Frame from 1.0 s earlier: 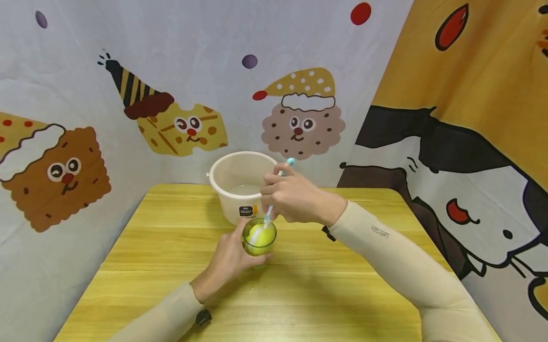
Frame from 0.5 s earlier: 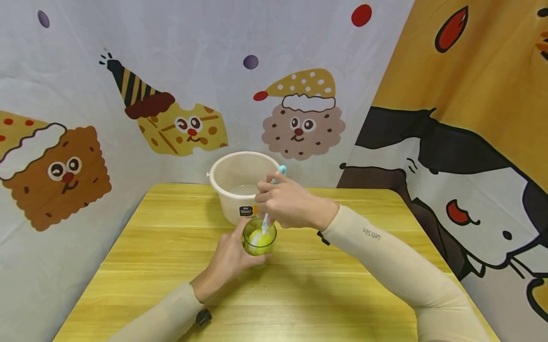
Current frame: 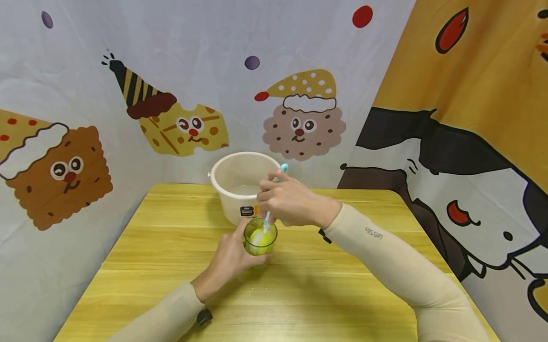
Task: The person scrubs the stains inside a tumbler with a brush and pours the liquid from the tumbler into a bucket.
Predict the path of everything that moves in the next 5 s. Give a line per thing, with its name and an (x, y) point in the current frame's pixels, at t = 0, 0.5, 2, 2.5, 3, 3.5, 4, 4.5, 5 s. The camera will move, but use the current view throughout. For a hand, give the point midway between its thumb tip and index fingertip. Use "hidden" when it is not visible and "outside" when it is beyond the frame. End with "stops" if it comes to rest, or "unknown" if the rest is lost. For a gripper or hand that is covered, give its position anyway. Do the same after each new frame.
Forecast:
right hand: (267, 220) (270, 211) (267, 212) (273, 205) (271, 210) (274, 211) (272, 221) stops

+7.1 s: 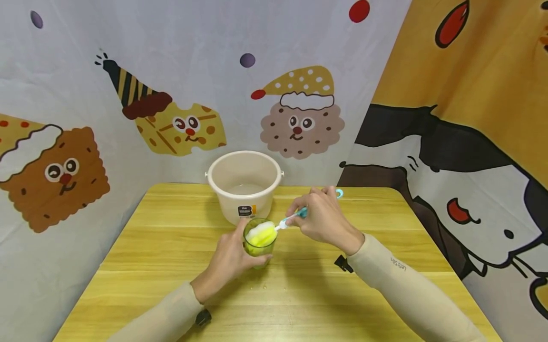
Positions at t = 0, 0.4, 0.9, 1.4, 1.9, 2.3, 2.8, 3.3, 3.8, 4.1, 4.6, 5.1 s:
yellow sponge brush with teal handle: (285, 221) (283, 222) (285, 224) (285, 222) (283, 222) (285, 221) (290, 221) (294, 221) (298, 219) (303, 217) (312, 215) (324, 213)
right hand: (288, 222) (286, 222) (289, 223) (288, 222) (288, 220) (291, 218) (296, 217) (301, 216) (305, 215) (307, 214) (316, 216) (328, 216)

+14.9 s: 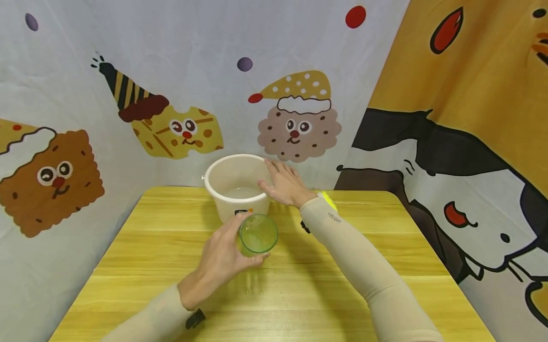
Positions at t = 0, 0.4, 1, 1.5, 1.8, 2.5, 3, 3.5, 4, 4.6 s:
green translucent tumbler: (256, 237) (255, 232) (251, 220) (246, 210) (242, 199) (238, 182) (230, 173) (227, 167) (223, 164) (219, 162)
left hand: (261, 236) (258, 232) (254, 224) (250, 208) (246, 199) (240, 182) (234, 172) (227, 163) (220, 167) (220, 163)

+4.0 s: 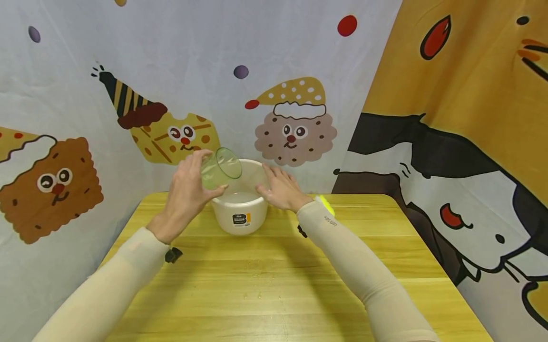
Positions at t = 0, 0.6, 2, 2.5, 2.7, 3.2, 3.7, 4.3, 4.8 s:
left hand: (218, 172) (217, 168) (220, 166) (226, 165) (228, 165) (228, 162) (229, 162) (229, 165) (227, 168)

